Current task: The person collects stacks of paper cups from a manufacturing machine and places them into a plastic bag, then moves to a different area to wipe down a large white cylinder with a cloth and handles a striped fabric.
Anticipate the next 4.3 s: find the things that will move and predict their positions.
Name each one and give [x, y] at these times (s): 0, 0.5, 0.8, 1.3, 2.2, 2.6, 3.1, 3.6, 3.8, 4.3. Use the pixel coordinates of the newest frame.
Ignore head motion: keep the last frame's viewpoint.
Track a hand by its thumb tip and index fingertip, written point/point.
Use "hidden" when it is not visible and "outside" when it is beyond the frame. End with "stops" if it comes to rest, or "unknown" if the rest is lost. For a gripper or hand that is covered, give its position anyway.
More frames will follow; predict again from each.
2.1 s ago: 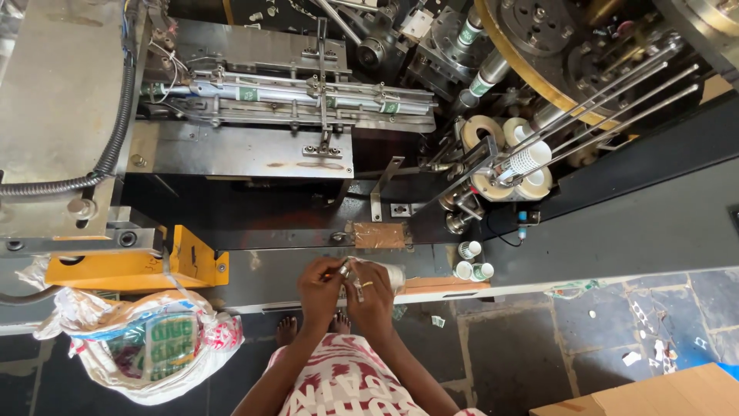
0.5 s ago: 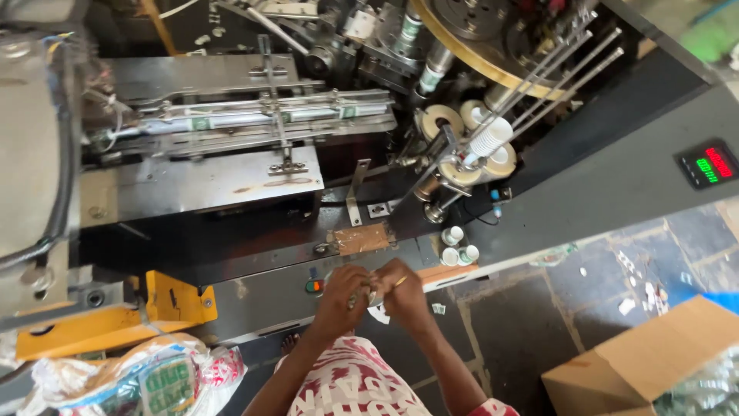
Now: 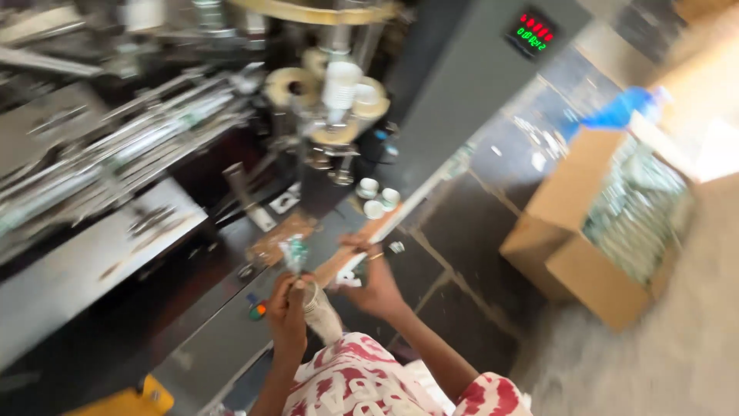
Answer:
plastic-wrapped stack of paper cups: [318, 310] [549, 253] hidden hidden hidden hidden hidden hidden hidden hidden
left hand: [309, 284]/[317, 284] [364, 292]/[364, 285] [360, 299]/[356, 291] [306, 331]/[291, 333] outside outside outside outside outside outside
right hand: [337, 279]/[351, 246] [539, 265]/[547, 261] [517, 259]/[519, 264] [323, 334]/[322, 337] outside outside outside outside outside outside

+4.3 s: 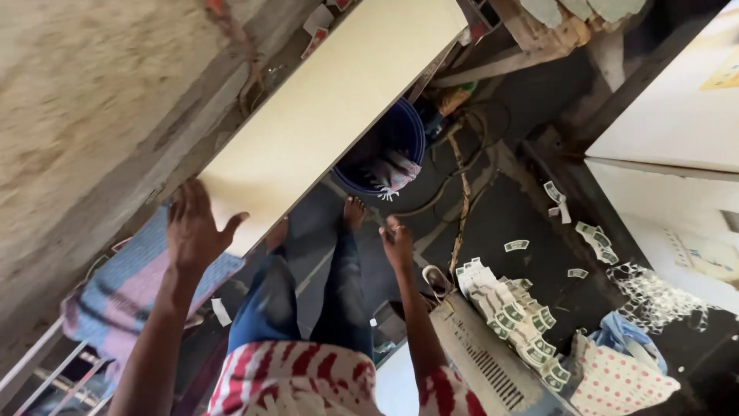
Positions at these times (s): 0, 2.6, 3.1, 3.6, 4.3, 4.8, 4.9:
small blue and pink striped rag: [390, 172] hidden [350, 166] [346, 185] [350, 186] stops
right hand: [378, 228]/[387, 219] [352, 181]/[354, 172] [347, 160]/[350, 157] [341, 180]/[344, 181] [348, 180]/[349, 173] [349, 178]/[352, 180] [352, 178]/[354, 179]

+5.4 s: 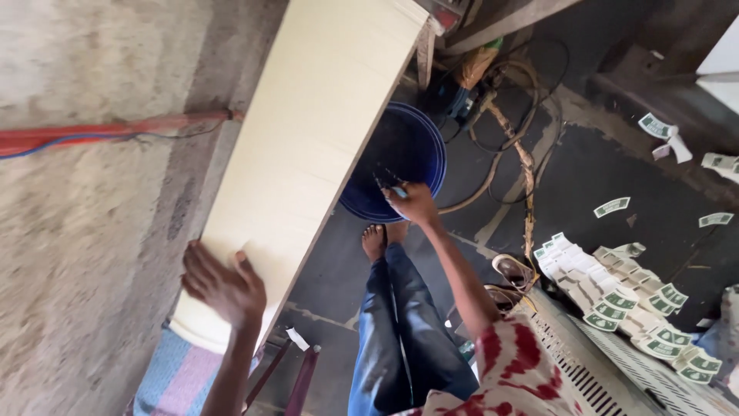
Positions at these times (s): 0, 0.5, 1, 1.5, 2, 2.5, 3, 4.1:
small blue and pink striped rag: [397, 190] [312, 49] [295, 20] [310, 9] [328, 21] [316, 145] [351, 19] [232, 331]
left hand: [238, 254]/[192, 244] [243, 249]/[198, 241] [247, 254]/[200, 246] [242, 249]/[199, 241] [232, 250]/[188, 242] [224, 253]/[191, 239] [216, 260]/[190, 243] [188, 289]/[179, 271]
right hand: [385, 192]/[393, 196] [291, 53]/[306, 38] [279, 40]/[267, 14] [282, 53]/[267, 39] [307, 17]/outside [314, 189]/[304, 170] [347, 28]/[329, 10] [237, 331]/[234, 325]

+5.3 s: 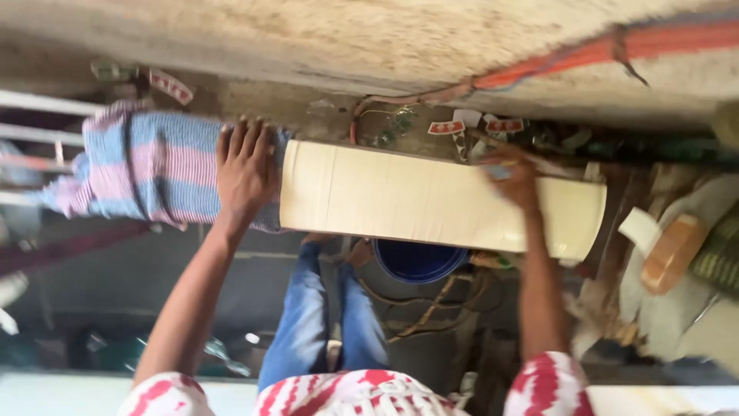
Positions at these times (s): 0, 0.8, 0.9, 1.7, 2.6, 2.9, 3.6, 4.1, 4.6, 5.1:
small blue and pink striped rag: [498, 171] [418, 158] [290, 138] [370, 177] [375, 184] [275, 152] [532, 243] [290, 160] [382, 204] [579, 194]
left hand: [269, 149]/[266, 123] [263, 148]/[258, 120] [265, 150]/[258, 121] [264, 151]/[256, 123] [259, 157]/[255, 134] [231, 154]/[241, 130] [250, 145]/[256, 139] [236, 148]/[255, 142] [243, 156]/[254, 147] [249, 150]/[255, 142]
right hand: [467, 170]/[467, 159] [406, 165]/[399, 143] [279, 153]/[270, 122] [368, 176]/[369, 154] [367, 175]/[377, 169] [269, 157]/[274, 142] [523, 232]/[525, 231] [299, 148]/[302, 135] [389, 191]/[392, 184] [569, 185]/[578, 179]

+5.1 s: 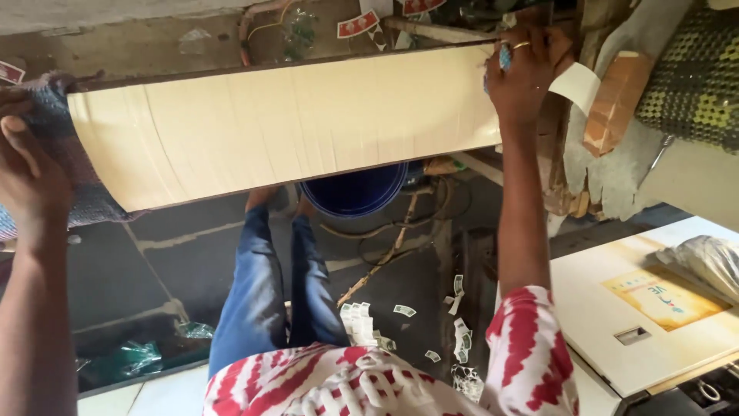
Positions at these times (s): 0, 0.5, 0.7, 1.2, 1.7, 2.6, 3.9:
small blue and pink striped rag: [503, 58] [505, 105] [503, 45] [149, 151] [350, 94] [450, 96] [117, 171]
left hand: [8, 123]/[34, 110] [9, 129]/[36, 111] [14, 127]/[39, 111] outside/[23, 116] outside/[22, 129] outside/[29, 120] outside/[8, 132]
right hand: [491, 49]/[498, 38] [505, 81]/[513, 80] [507, 40]/[507, 29] [166, 164]/[158, 146] [340, 86]/[335, 74] [434, 82]/[441, 77] [108, 148]/[91, 131]

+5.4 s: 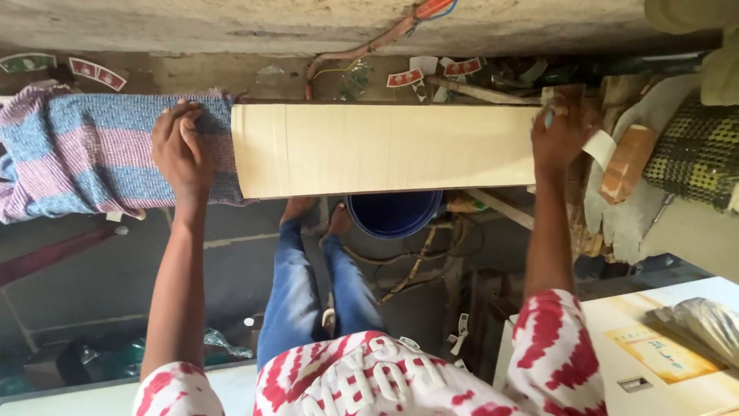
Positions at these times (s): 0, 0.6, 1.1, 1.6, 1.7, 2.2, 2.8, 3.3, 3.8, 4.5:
small blue and pink striped rag: [548, 118] [262, 156] [273, 189] [436, 192] [375, 230] [251, 321] [245, 255] outside outside outside
left hand: [186, 119]/[199, 112] [171, 124]/[182, 112] [158, 152]/[167, 141] [228, 359]/[233, 349] [244, 359]/[247, 342] [223, 353]/[235, 338] [49, 375]/[84, 346] outside outside outside
right hand: [538, 107]/[545, 102] [254, 143]/[257, 135] [280, 207]/[270, 197] [432, 180]/[436, 175] [381, 213]/[378, 208] [278, 310]/[271, 272] [382, 226]/[377, 228] [292, 410]/[311, 363] [705, 399]/[672, 362] outside

